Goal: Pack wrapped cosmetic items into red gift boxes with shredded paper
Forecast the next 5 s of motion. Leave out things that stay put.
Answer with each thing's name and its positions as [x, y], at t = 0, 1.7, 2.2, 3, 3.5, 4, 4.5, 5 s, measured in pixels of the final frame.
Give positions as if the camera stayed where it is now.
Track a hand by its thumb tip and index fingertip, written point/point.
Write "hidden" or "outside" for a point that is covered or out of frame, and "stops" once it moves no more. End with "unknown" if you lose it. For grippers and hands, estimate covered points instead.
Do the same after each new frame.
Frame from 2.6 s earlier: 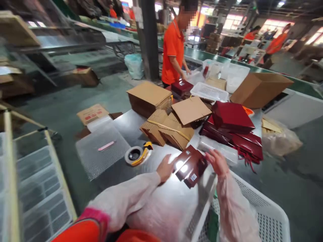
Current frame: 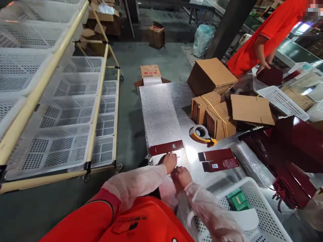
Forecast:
flat dark red carton: [167, 147] [165, 140] [163, 142] [163, 142] [163, 142] [163, 142] [165, 141] [164, 128]
bubble wrap sheet: [161, 126] [158, 112] [158, 116] [158, 116] [158, 116] [158, 116] [159, 112] [159, 108]
small green cosmetic box: [235, 200] [235, 200] [235, 200] [235, 208] [214, 190] [163, 128] [163, 133] hidden
small green cosmetic box: [242, 200] [242, 200] [242, 200] [248, 226] [240, 206] [172, 123] [166, 129] hidden
white perforated plastic basket: [242, 215] [242, 215] [223, 240] [220, 236] [220, 236] [220, 236] hidden hidden
white paper slip: [242, 219] hidden [232, 233] outside hidden hidden hidden hidden
left hand: [173, 160]/[175, 158] [159, 139]/[160, 135] [199, 171]/[204, 173] [227, 214]/[240, 207] [210, 195]/[216, 185] [160, 132]/[163, 128] [163, 146]/[164, 132] [160, 136]/[163, 126]
right hand: [174, 174]/[172, 174] [168, 138]/[166, 133] [256, 220]/[253, 216] [240, 228]/[242, 210] [242, 204]/[234, 196] [176, 127]/[175, 121] [170, 139]/[167, 129] [173, 136]/[167, 130]

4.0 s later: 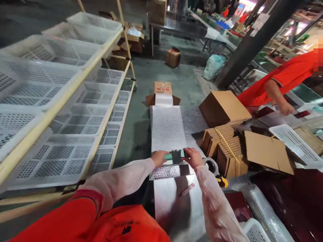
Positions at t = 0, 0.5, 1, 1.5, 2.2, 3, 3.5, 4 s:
flat dark red carton: [171, 172] [171, 173] [171, 158] [172, 151] [172, 147] [170, 164] [167, 149] [167, 152]
bubble wrap sheet: [168, 136] [167, 136] [168, 132] [167, 128] [168, 125] [166, 133] [166, 124] [166, 125]
small green cosmetic box: [169, 156] [168, 162] hidden hidden hidden hidden [166, 146] [161, 145]
small green cosmetic box: [181, 155] [174, 161] hidden hidden hidden hidden [173, 147] [171, 146]
left hand: [166, 161]/[169, 155] [167, 180]/[170, 161] [166, 168]/[170, 155] [166, 154]/[169, 149] [167, 154]/[172, 144] [160, 176]/[169, 163] [163, 152]/[168, 143] [167, 151]/[171, 146]
right hand: [184, 159]/[183, 151] [176, 171]/[173, 157] [180, 170]/[173, 158] [179, 155]/[176, 151] [176, 144]/[174, 143] [177, 152]/[174, 147] [174, 155]/[172, 146] [174, 148]/[173, 144]

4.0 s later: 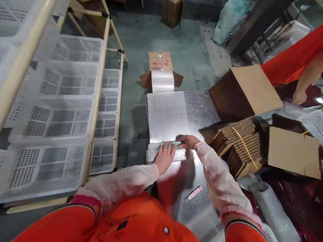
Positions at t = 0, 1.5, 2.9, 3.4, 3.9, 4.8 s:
flat dark red carton: [171, 154] [172, 174] [172, 178] [174, 185] [166, 188] [169, 190]
yellow tape dispenser with tape roll: [223, 172] [223, 172] [223, 172] [223, 172] [223, 172] [181, 188]
pink utility knife: [194, 194] [145, 148] [173, 122] stops
bubble wrap sheet: [168, 124] [169, 132] [172, 120] stops
small green cosmetic box: [163, 146] [165, 163] [167, 166] [173, 171] hidden hidden
small green cosmetic box: [175, 145] [181, 161] [180, 168] [186, 183] hidden hidden
left hand: [170, 154]/[175, 146] [143, 149]/[144, 151] [167, 164]/[172, 153] [170, 149]/[172, 145] [188, 181]/[188, 178] [189, 194]/[191, 178]
right hand: [179, 148]/[177, 142] [190, 147]/[183, 129] unknown

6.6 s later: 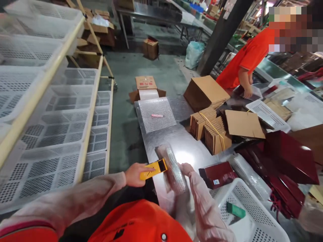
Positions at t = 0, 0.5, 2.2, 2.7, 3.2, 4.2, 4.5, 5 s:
flat dark red carton: [172, 169] [176, 167] [255, 171] [258, 169] stops
flat dark red carton: [216, 170] [216, 170] [216, 170] [176, 156] [126, 138] [161, 152] stops
yellow tape dispenser with tape roll: [152, 169] [165, 168] [177, 153] [190, 141] stops
bubble wrap sheet: [157, 114] [157, 114] [157, 114] [157, 114] [157, 113] [158, 141] stops
left hand: [142, 182]/[154, 171] [156, 181]/[167, 169] [176, 162]/[184, 157] unknown
right hand: [174, 161]/[177, 169] [181, 156]/[185, 159] [243, 166]/[240, 166] [219, 164]/[218, 160] [160, 127]/[159, 128] [162, 184]/[161, 182] [164, 186]/[160, 182] [172, 184]/[168, 179]

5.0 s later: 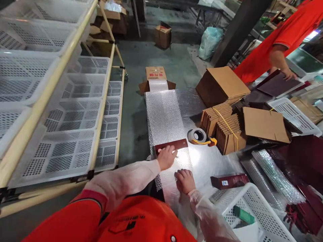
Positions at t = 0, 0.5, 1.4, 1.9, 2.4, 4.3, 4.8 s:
flat dark red carton: [171, 147] [171, 154] [170, 149] [170, 153] [170, 153] [167, 148] [171, 150]
pink utility knife: [155, 146] [155, 146] [155, 146] [155, 146] [155, 146] [155, 146] [161, 147]
bubble wrap sheet: [167, 136] [166, 136] [164, 121] [164, 121] [164, 126] stops
left hand: [173, 157]/[175, 152] [168, 160]/[173, 152] [169, 151]/[172, 144] [169, 155]/[173, 150] [162, 157]/[172, 151] [162, 158]/[167, 149] [172, 156]/[178, 144]
right hand: [178, 179]/[175, 174] [175, 179]/[173, 176] [171, 141]/[173, 144] [177, 145]/[178, 148] [179, 138]/[180, 138] unknown

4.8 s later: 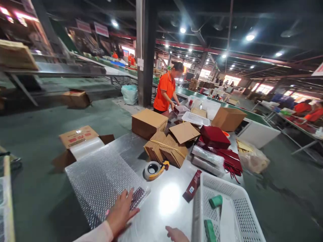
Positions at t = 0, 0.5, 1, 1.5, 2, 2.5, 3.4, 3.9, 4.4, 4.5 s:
flat dark red carton: [129, 205] [121, 214] [121, 214] [121, 214] [121, 214] [121, 214] [122, 200] [112, 185] [108, 181] [110, 181]
pink utility knife: [108, 212] [144, 210] [166, 208] stops
bubble wrap sheet: [105, 184] [106, 186] [106, 186] [106, 186] [106, 186] [106, 186] [102, 173] [97, 168] stops
small green cosmetic box: [210, 231] [210, 231] [210, 231] [189, 228] [164, 226] [116, 197] hidden hidden hidden hidden
small green cosmetic box: [216, 201] [216, 201] [216, 201] [213, 205] [200, 178] [124, 186] hidden hidden hidden hidden
white paper slip: [228, 220] [228, 220] [233, 233] hidden hidden hidden hidden hidden hidden hidden
left hand: [133, 209]/[134, 191] [168, 221]/[171, 216] outside unknown

